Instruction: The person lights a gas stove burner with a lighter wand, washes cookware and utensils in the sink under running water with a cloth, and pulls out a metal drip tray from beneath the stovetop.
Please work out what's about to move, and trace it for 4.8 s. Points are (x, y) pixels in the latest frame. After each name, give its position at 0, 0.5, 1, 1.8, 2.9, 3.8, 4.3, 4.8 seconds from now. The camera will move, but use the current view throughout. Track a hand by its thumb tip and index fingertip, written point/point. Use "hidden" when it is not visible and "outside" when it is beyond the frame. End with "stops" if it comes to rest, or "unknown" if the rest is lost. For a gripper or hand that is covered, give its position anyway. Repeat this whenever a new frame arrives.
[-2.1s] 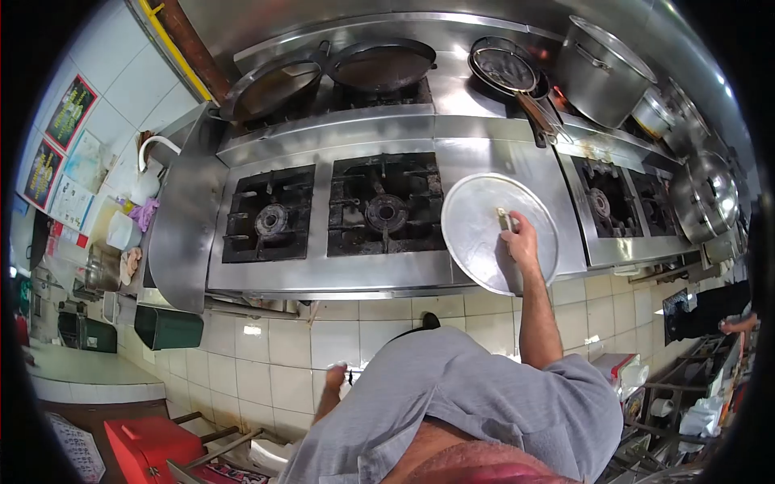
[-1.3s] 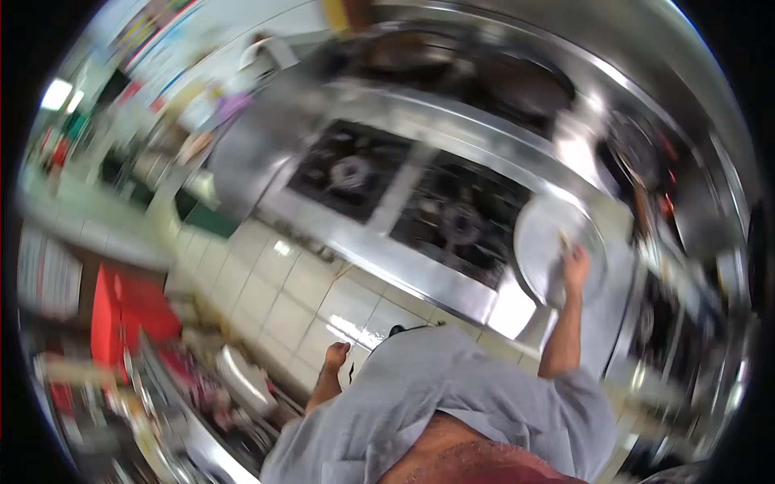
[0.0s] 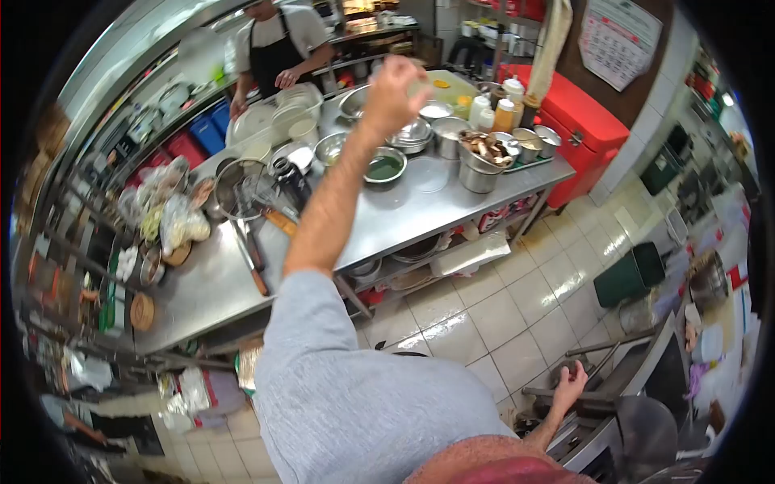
left hand: (429, 93)/(423, 81) outside outside (403, 40)/(394, 18) (511, 470)/(514, 470) outside outside outside
right hand: (566, 371)/(577, 362) (519, 324)/(527, 317) (485, 295)/(493, 290) (525, 338)/(534, 336) outside unknown

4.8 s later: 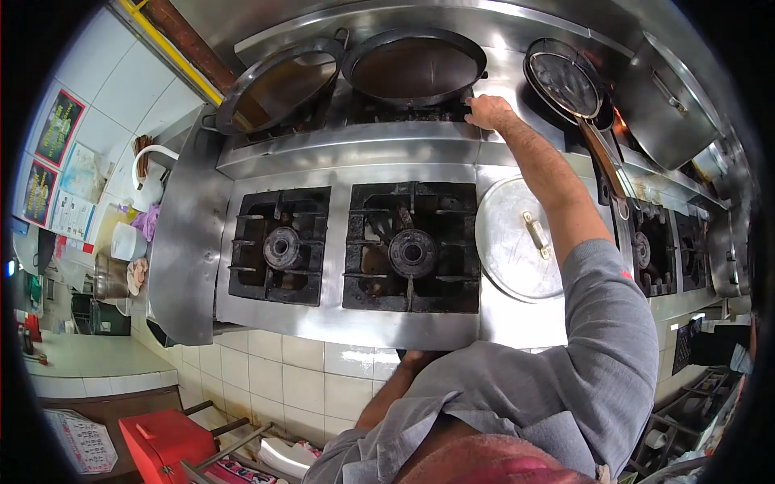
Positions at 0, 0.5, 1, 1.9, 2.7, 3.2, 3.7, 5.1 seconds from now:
black lighter wand: (469, 103) (466, 99) (463, 97) (460, 97) (458, 100) (496, 124) (526, 196) (591, 354)
left hand: (434, 335)/(437, 332) (429, 335)/(435, 332) (426, 335)/(433, 331) (422, 335)/(431, 330) (415, 334)/(427, 329) (426, 336)/(432, 329) (431, 338)/(435, 331) (393, 342)/(390, 340)
right hand: (470, 119)/(472, 104) (468, 117)/(469, 102) (465, 114)/(465, 107) (465, 112)/(464, 104) (459, 109)/(464, 107) (501, 139)/(512, 133) (531, 216)/(537, 208) (565, 389)/(592, 364)

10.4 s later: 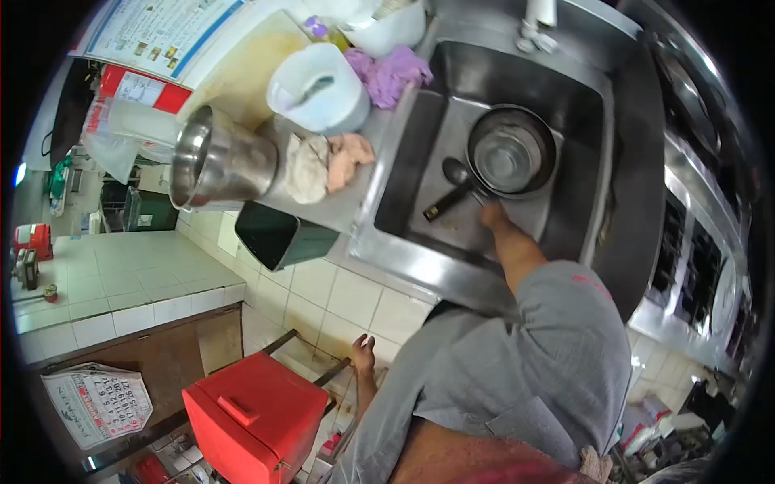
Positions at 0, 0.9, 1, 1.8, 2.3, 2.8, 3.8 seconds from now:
long steel serving spoon: (472, 189) (440, 213) (411, 237) (383, 195) (418, 169) (432, 159) (462, 155)
blue-green scouring pad: (315, 88) (315, 88) (315, 88) (312, 91) (433, 113) (457, 150) (487, 131)
left hand: (374, 340)/(366, 335) (454, 211)/(461, 224) (447, 210)/(452, 218) (379, 223)/(386, 231) (394, 195)/(393, 196) (416, 176)/(413, 178) (434, 195)/(434, 204)
right hand: (482, 209)/(486, 206) (430, 224)/(425, 230) (411, 218)/(416, 221) (321, 100)/(317, 88) (439, 120)/(429, 97) (461, 145)/(455, 133) (478, 130)/(472, 130)

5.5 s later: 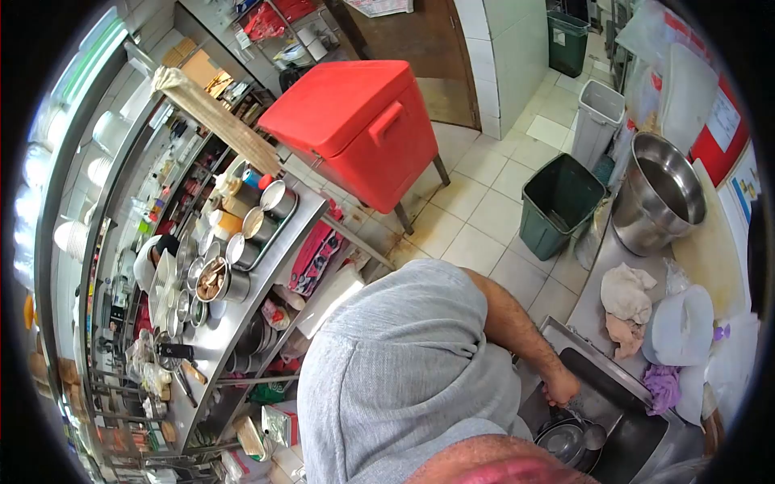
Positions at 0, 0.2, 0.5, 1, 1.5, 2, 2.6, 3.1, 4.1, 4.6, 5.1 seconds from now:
long steel serving spoon: hidden (580, 425) (580, 431) (593, 447) (584, 469) (582, 466) outside (570, 479) outside outside (607, 470)

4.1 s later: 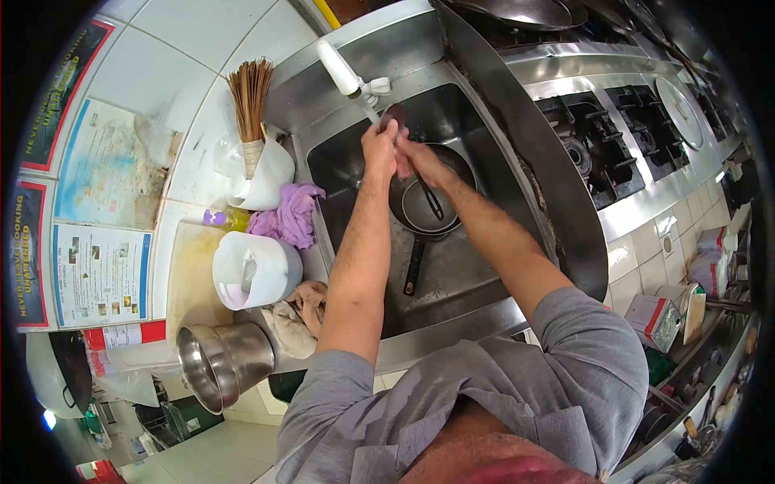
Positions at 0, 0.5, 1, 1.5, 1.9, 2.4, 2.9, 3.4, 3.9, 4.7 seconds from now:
long steel serving spoon: (413, 163) (409, 169) (376, 189) (370, 270) (349, 283) (409, 264) (492, 288) (569, 303) (633, 351) (672, 322)
bunch of peach and white rags: (298, 317) (298, 317) (298, 317) (298, 317) (298, 317) (282, 308) (295, 321) (296, 223) (291, 193) (313, 250)
left hand: (394, 120)/(392, 116) (399, 127)/(396, 120) (358, 170)/(350, 160) (351, 262)/(340, 250) (309, 282)/(309, 273) (281, 322)/(262, 318) (286, 342)/(274, 333) (267, 242)/(269, 224) (258, 213)/(265, 201) (375, 250)/(373, 235)
right hand: (399, 142)/(400, 154) (438, 201)/(430, 199) (378, 88)/(383, 73) (373, 85)/(381, 80) (392, 290)/(392, 284) (442, 295)/(459, 297) (503, 332)/(512, 343) (557, 351)/(559, 358) (609, 382)/(603, 390) (648, 347)/(644, 348)

